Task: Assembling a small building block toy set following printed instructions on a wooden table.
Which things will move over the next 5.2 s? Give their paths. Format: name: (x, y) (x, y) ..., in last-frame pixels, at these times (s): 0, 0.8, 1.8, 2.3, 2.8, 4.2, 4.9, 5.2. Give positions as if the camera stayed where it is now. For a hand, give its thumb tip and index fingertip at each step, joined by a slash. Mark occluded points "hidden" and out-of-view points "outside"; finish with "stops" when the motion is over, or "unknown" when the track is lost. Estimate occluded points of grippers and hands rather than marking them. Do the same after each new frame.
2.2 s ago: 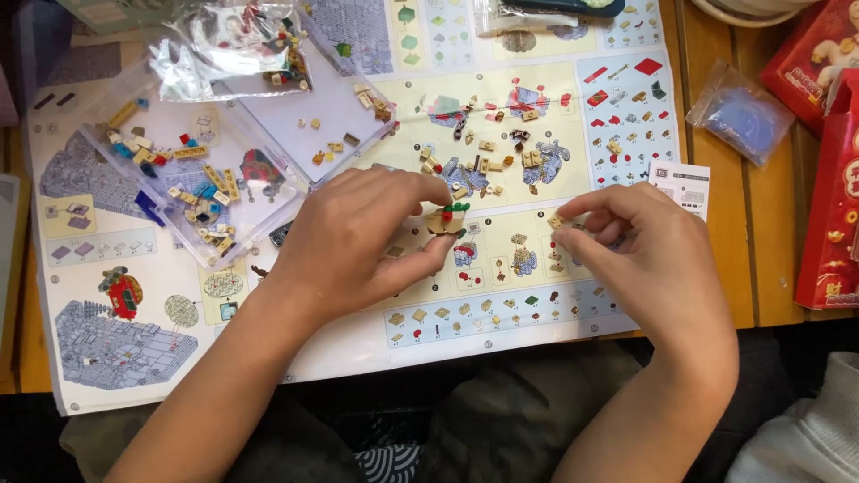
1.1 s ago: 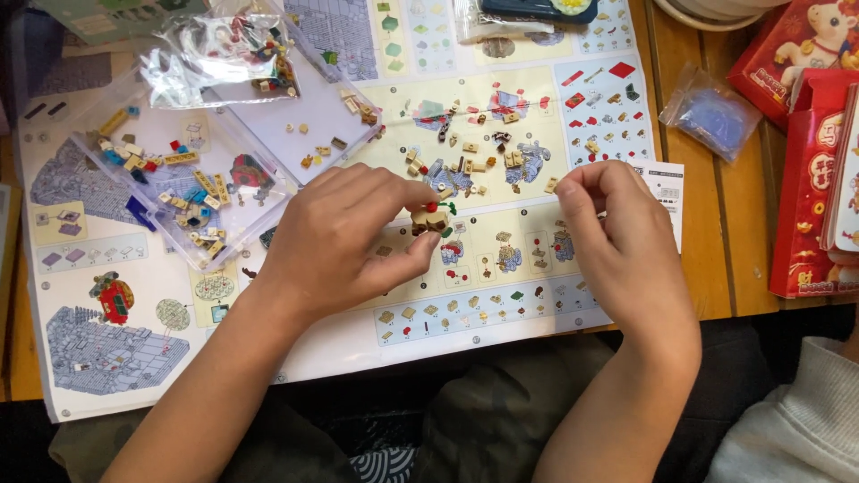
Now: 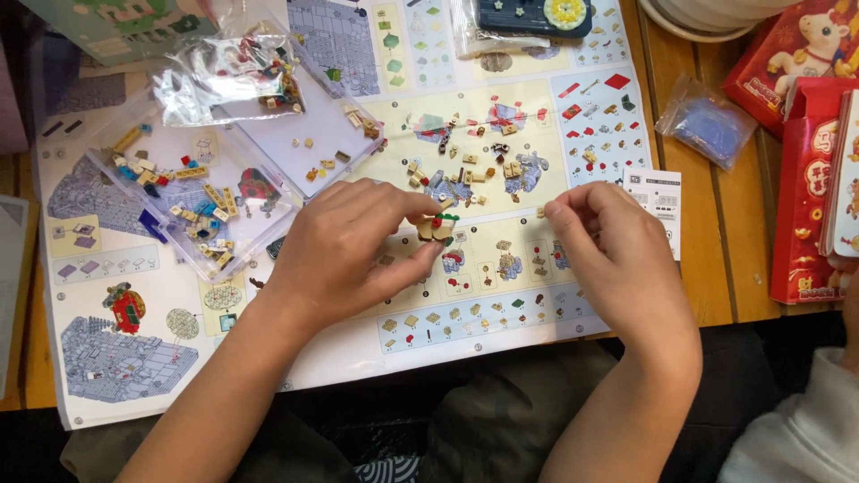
green, red and tan block assembly: (436, 227) (440, 220) (422, 210) (442, 212) (439, 184) (455, 269) stops
small tan brick: (542, 212) (528, 225) stops
left hand: (436, 239)/(436, 215) (435, 231)/(426, 226) (409, 225)/(401, 208) (416, 231)/(419, 213) (431, 219)/(427, 159) (447, 282)/(456, 257) (411, 244)/(425, 228) (449, 273)/(458, 243)
right hand: (558, 205)/(554, 229) (540, 234)/(541, 226) (442, 214)/(428, 191) (435, 228)/(439, 196) (428, 202)/(454, 181) (536, 171)/(522, 153) (496, 164)/(499, 156) (503, 164)/(507, 160)

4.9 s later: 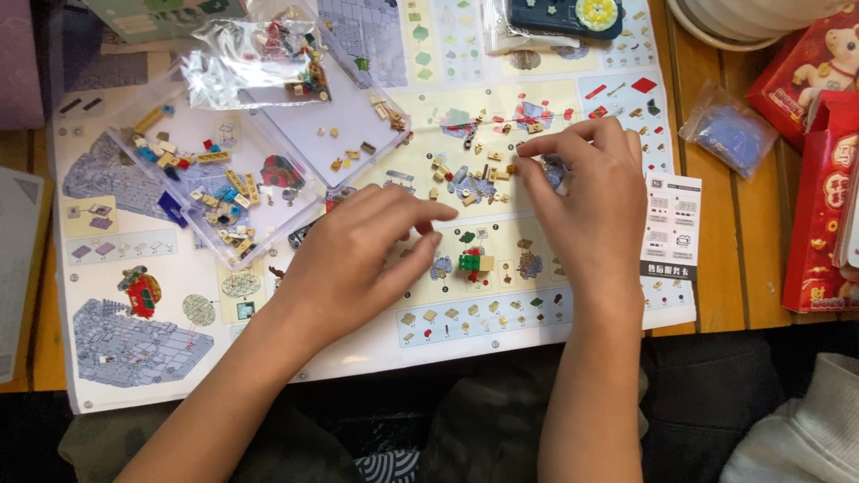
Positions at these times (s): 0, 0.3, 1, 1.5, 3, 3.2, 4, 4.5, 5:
left hand: (436, 236)/(450, 221) (472, 267)/(481, 237) (446, 239)/(455, 220) (392, 207)/(411, 185) (374, 193)/(397, 178) (373, 194)/(398, 175) (382, 196)/(399, 179) (373, 191)/(399, 174) (394, 195)/(414, 176)
right hand: (520, 161)/(523, 152) (526, 160)/(530, 157) (536, 154)/(535, 149) (569, 142)/(560, 129) (542, 165)/(523, 145) (559, 167)/(544, 127) (690, 182)/(688, 159) (551, 187)/(556, 161) (512, 170)/(519, 162)

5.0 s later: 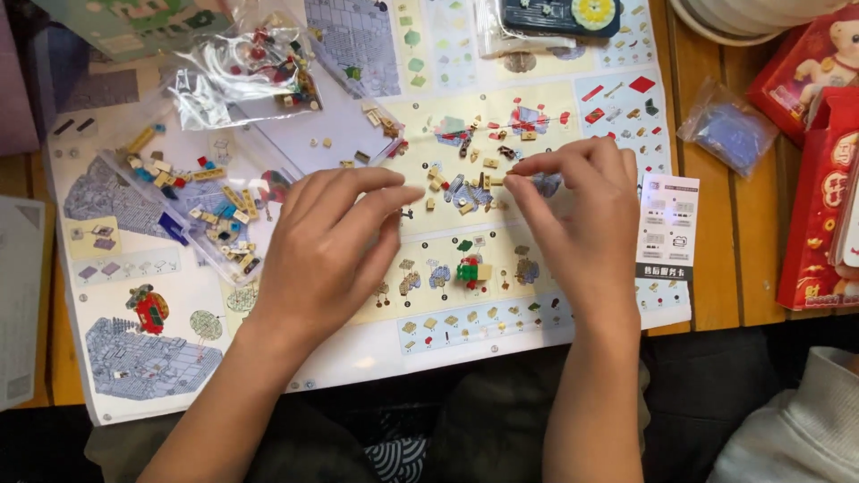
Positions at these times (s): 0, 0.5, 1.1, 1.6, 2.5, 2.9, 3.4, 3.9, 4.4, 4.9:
tiny gold round piece: (507, 180) hidden hidden (411, 195) (435, 200) (446, 226) (432, 228) (416, 203) (409, 189) (404, 210)
left hand: (394, 212)/(413, 193) (476, 256)/(482, 227) (397, 194)/(398, 165) (404, 207)/(406, 177) (425, 217)/(431, 185) (431, 240)/(440, 214) (415, 239)/(417, 203) (399, 218)/(391, 174) (384, 202)/(386, 155) (385, 219)/(388, 169)
right hand: (511, 178)/(517, 171) (484, 229)/(488, 222) (555, 166)/(546, 151) (511, 129)/(516, 121) (448, 219)/(451, 193) (438, 241)/(458, 222) (427, 243)/(442, 220) (422, 213)/(428, 193) (416, 185)/(418, 188) (406, 208)/(407, 210)

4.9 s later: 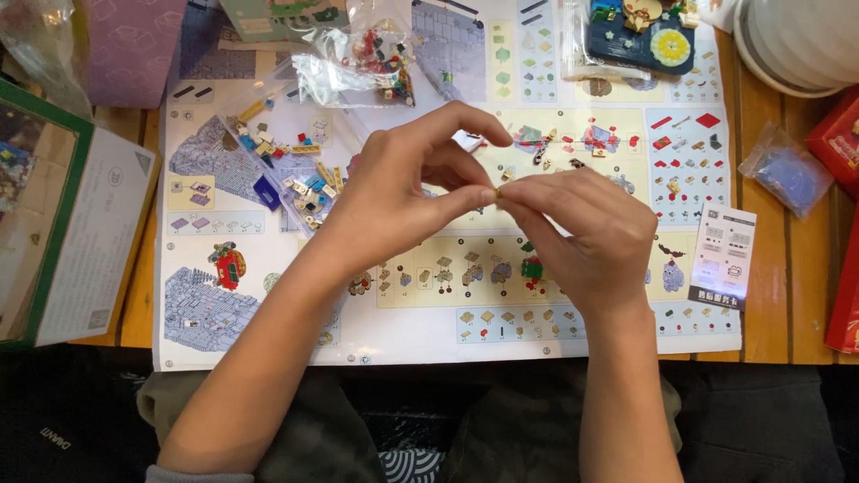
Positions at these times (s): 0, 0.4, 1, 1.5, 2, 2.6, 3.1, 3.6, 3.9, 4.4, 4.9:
green, red and tan block assembly: (533, 270) (533, 270) (533, 270) (533, 270) (533, 270) (538, 255) (505, 223) (508, 228) (519, 232) stops
tiny gold round piece: (498, 195) (526, 191) (555, 213) (555, 215) (663, 209) (646, 235) (529, 230) (533, 235) (538, 237) stops
left hand: (489, 196)/(506, 148) (524, 195)/(522, 125) (544, 216)/(567, 173) (547, 220)/(575, 187) (528, 284)/(539, 245) (537, 271)/(543, 241) (516, 243)/(490, 228) (529, 260)/(510, 185) (527, 259)/(528, 203) (524, 245)/(529, 203) (527, 251)/(530, 210)
right hand: (500, 193)/(504, 193) (526, 201)/(530, 191) (553, 219)/(556, 205) (554, 221)/(556, 213) (671, 215)/(668, 212) (652, 239)/(651, 234) (532, 239)/(532, 227) (536, 240)/(540, 234) (539, 243)/(549, 241) (544, 242)/(552, 238) (542, 249)/(550, 234)

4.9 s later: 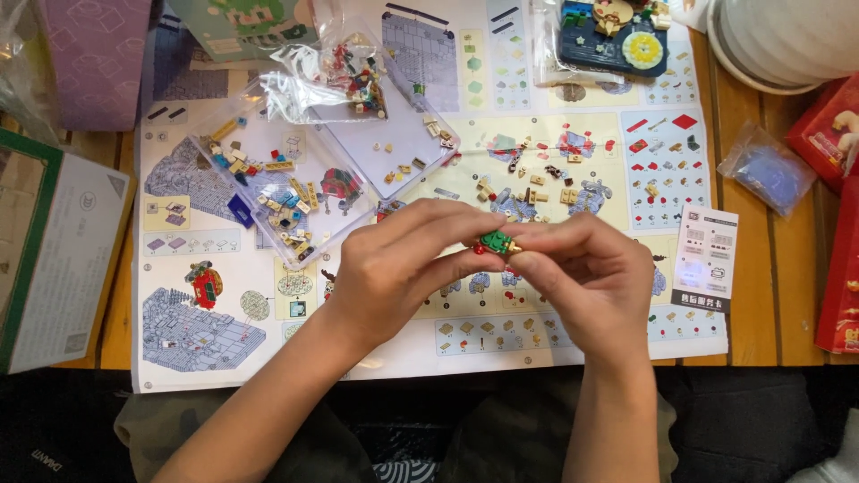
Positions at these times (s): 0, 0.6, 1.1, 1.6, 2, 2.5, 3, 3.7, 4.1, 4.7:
green, red and tan block assembly: (494, 244) (508, 230) (499, 217) (508, 235) (514, 243) (513, 244) (502, 232) (478, 197) (459, 179) (462, 178)
left hand: (497, 264)/(497, 223) (511, 245)/(511, 226) (504, 238)/(504, 198) (513, 256)/(516, 223) (517, 262)/(513, 233) (508, 255)/(524, 231) (497, 247)/(499, 212) (469, 208)/(472, 178) (469, 219)/(450, 151) (456, 195)/(469, 158)
right hand: (515, 260)/(523, 244) (502, 246)/(525, 216) (603, 237)/(623, 187) (647, 264)/(644, 252) (614, 280)/(607, 275) (606, 286)/(591, 277) (614, 264)/(604, 240) (583, 203)/(577, 186) (529, 199)/(528, 183) (637, 181)/(632, 183)

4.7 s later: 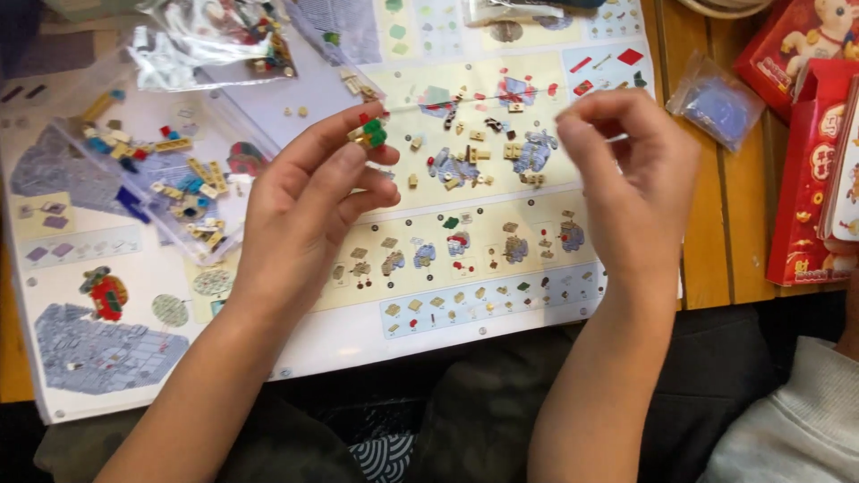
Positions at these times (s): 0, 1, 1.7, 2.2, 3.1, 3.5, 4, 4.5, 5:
green, red and tan block assembly: (369, 133) (418, 179) (425, 189) (427, 192) (358, 130) (359, 130) (344, 127) (206, 82) (119, 62)
small cream plate piece: hidden (507, 165) (441, 196) (440, 200) hidden hidden hidden hidden hidden
left hand: (359, 153)/(378, 109) (406, 192)/(432, 153) (412, 195)/(440, 166) (414, 208)/(426, 168) (345, 144)/(356, 104) (341, 147)/(354, 105) (335, 153)/(330, 124) (217, 111)/(185, 67) (120, 96)/(92, 53)
right hand: (567, 119)/(563, 122) (492, 177)/(510, 143) (441, 205)/(450, 174) (439, 211)/(445, 187) (611, 159)/(594, 165) (568, 187)/(566, 180) (510, 142)/(506, 123) (613, 91)/(589, 69) (668, 79)/(610, 36)

